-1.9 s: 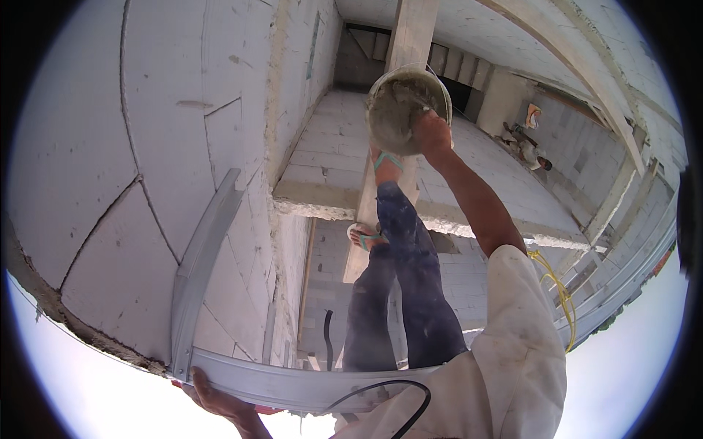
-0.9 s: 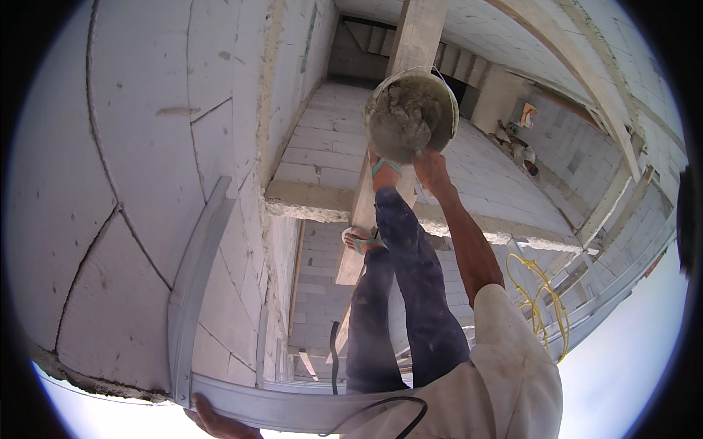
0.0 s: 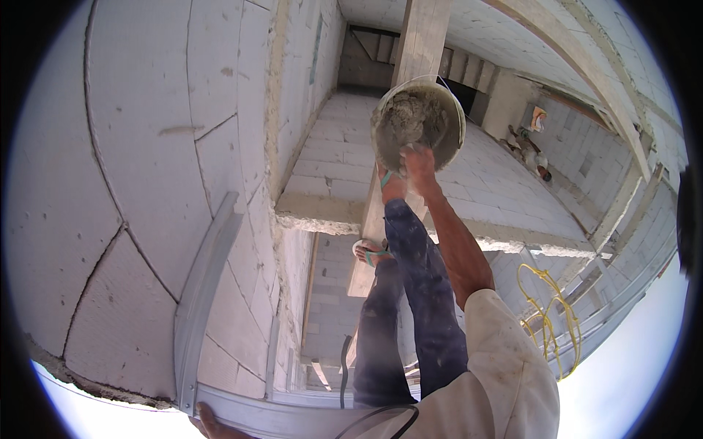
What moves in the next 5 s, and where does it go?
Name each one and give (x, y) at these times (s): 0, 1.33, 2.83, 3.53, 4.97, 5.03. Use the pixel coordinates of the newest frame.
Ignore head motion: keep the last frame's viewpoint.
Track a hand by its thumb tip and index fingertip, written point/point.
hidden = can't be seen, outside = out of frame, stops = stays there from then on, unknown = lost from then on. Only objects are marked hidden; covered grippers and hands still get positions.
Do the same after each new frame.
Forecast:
wooden-handled trowel: (411, 134) hidden hidden (453, 191) (426, 159) (424, 160)
left hand: (202, 405)/(199, 394) (217, 343)/(199, 351) (220, 357)/(205, 361) (209, 380)/(196, 376) (200, 404)/(194, 394) (200, 405)/(193, 394)

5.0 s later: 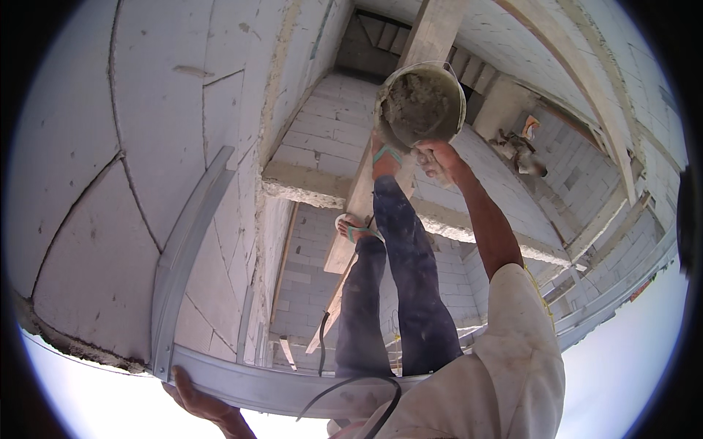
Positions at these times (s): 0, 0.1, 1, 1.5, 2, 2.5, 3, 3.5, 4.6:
wooden-handled trowel: (422, 139) (420, 141) (436, 103) (424, 125) (415, 129) (416, 121) (413, 124) (442, 104) (410, 123)
right hand: (419, 145)/(418, 153) (419, 143)/(415, 153) (446, 126)/(446, 120) (421, 147)/(427, 140) (412, 140)/(419, 135) (402, 134)/(406, 142) (420, 131)/(409, 145) (444, 122)/(445, 120) (397, 136)/(401, 142)

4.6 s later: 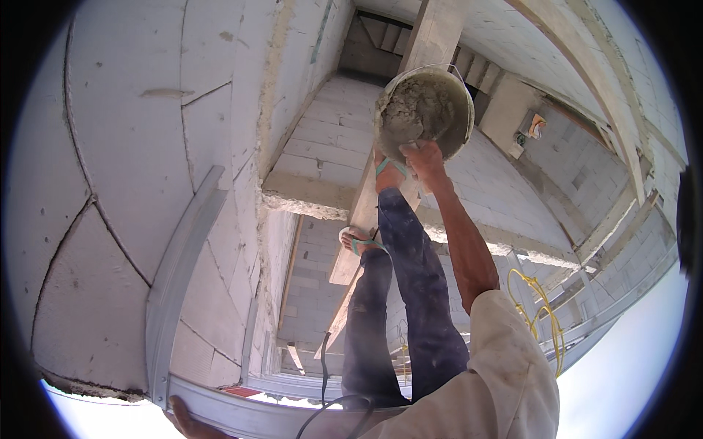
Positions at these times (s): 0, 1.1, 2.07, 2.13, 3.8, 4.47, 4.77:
wooden-handled trowel: (415, 132) (449, 143) hidden hidden (459, 256) (487, 244) (492, 118)
left hand: (169, 396)/(167, 385) (180, 382)/(163, 372) (195, 341)/(179, 341) (197, 342)/(180, 343) (187, 344)/(173, 346) (239, 389)/(184, 401) (237, 402)/(186, 402)
right hand: (401, 146)/(406, 152) (445, 177)/(444, 180) unknown

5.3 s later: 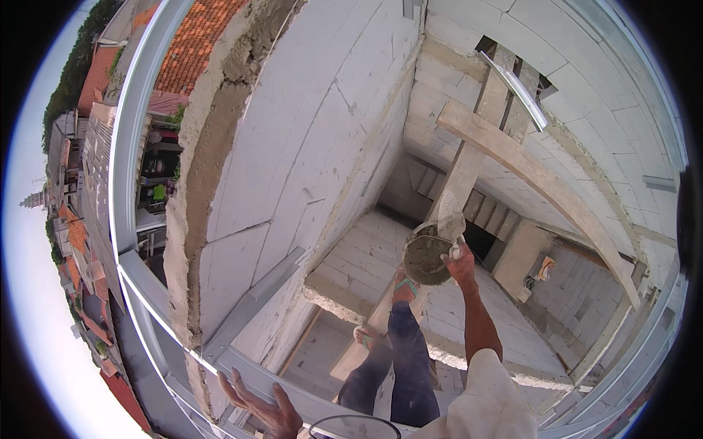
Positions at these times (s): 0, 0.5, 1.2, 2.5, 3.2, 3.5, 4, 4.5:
mortar bucket: (428, 256) (446, 328) (232, 428) (272, 384) (278, 400) (282, 398) (285, 400) (276, 399)
wooden-handled trowel: (451, 233) (491, 337) hidden (244, 437) (264, 427) (289, 418) outside outside
left hand: (274, 385)/(232, 371) (289, 367)/(239, 355) outside/(208, 438) outside/(206, 435) outside outside outside outside
right hand: (442, 259)/(449, 247) (439, 394)/(456, 391) unknown

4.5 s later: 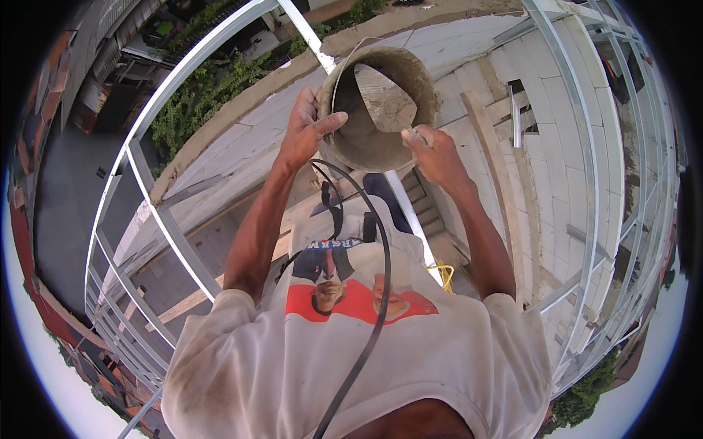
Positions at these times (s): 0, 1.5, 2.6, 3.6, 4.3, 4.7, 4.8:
mortar bucket: (377, 110) (384, 121) (380, 118) (387, 123) (391, 122) (379, 105) (369, 94)
wooden-handled trowel: (392, 108) (363, 135) (384, 120) (392, 125) (379, 132) (367, 124) (372, 122)
left hand: (344, 116)/(331, 98) (342, 127)/(332, 109) (347, 128)/(333, 114) (355, 133)/(341, 118) (359, 134)/(348, 118) (339, 105)/(328, 93) (324, 95)/(316, 83)
right hand: (405, 138)/(414, 143) (379, 165)/(385, 167) (399, 142)/(390, 166) (398, 158)/(408, 154) (378, 166)/(379, 160) (375, 163)/(382, 168) (385, 160)/(393, 166)

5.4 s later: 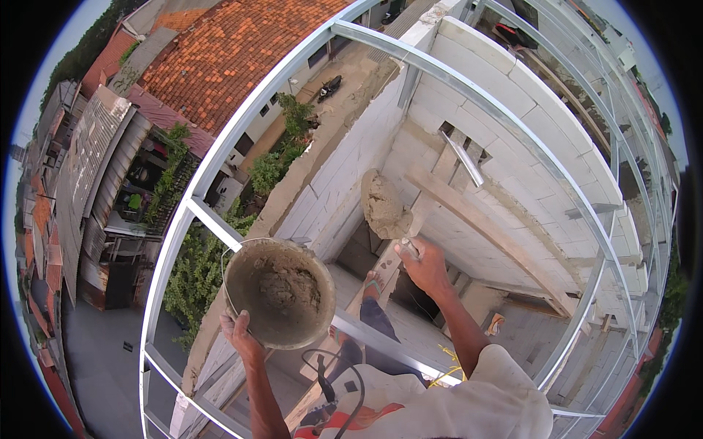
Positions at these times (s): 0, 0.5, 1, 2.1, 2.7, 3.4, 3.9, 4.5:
mortar bucket: (279, 294) (269, 311) (267, 313) (266, 303) (265, 302) (262, 307) (266, 312) (277, 305)
wooden-handled trowel: (389, 215) (388, 88) (403, 64) (397, 86) (427, 103) (418, 78) (407, 83) (380, 227)
left hand: (246, 313)/(239, 304) (239, 327)/(229, 310) (239, 329)/(225, 316) (239, 325)/(220, 317) (237, 326)/(225, 318) (237, 331)/(224, 325) (237, 324)/(224, 318) (245, 327)/(235, 312)
right hand: (400, 249)/(408, 251) (384, 104)/(386, 112) (403, 66)/(395, 73) (399, 93)/(393, 106) (430, 108)/(426, 120) (423, 85)/(425, 98) (421, 94)/(428, 108) (387, 264)/(389, 262)

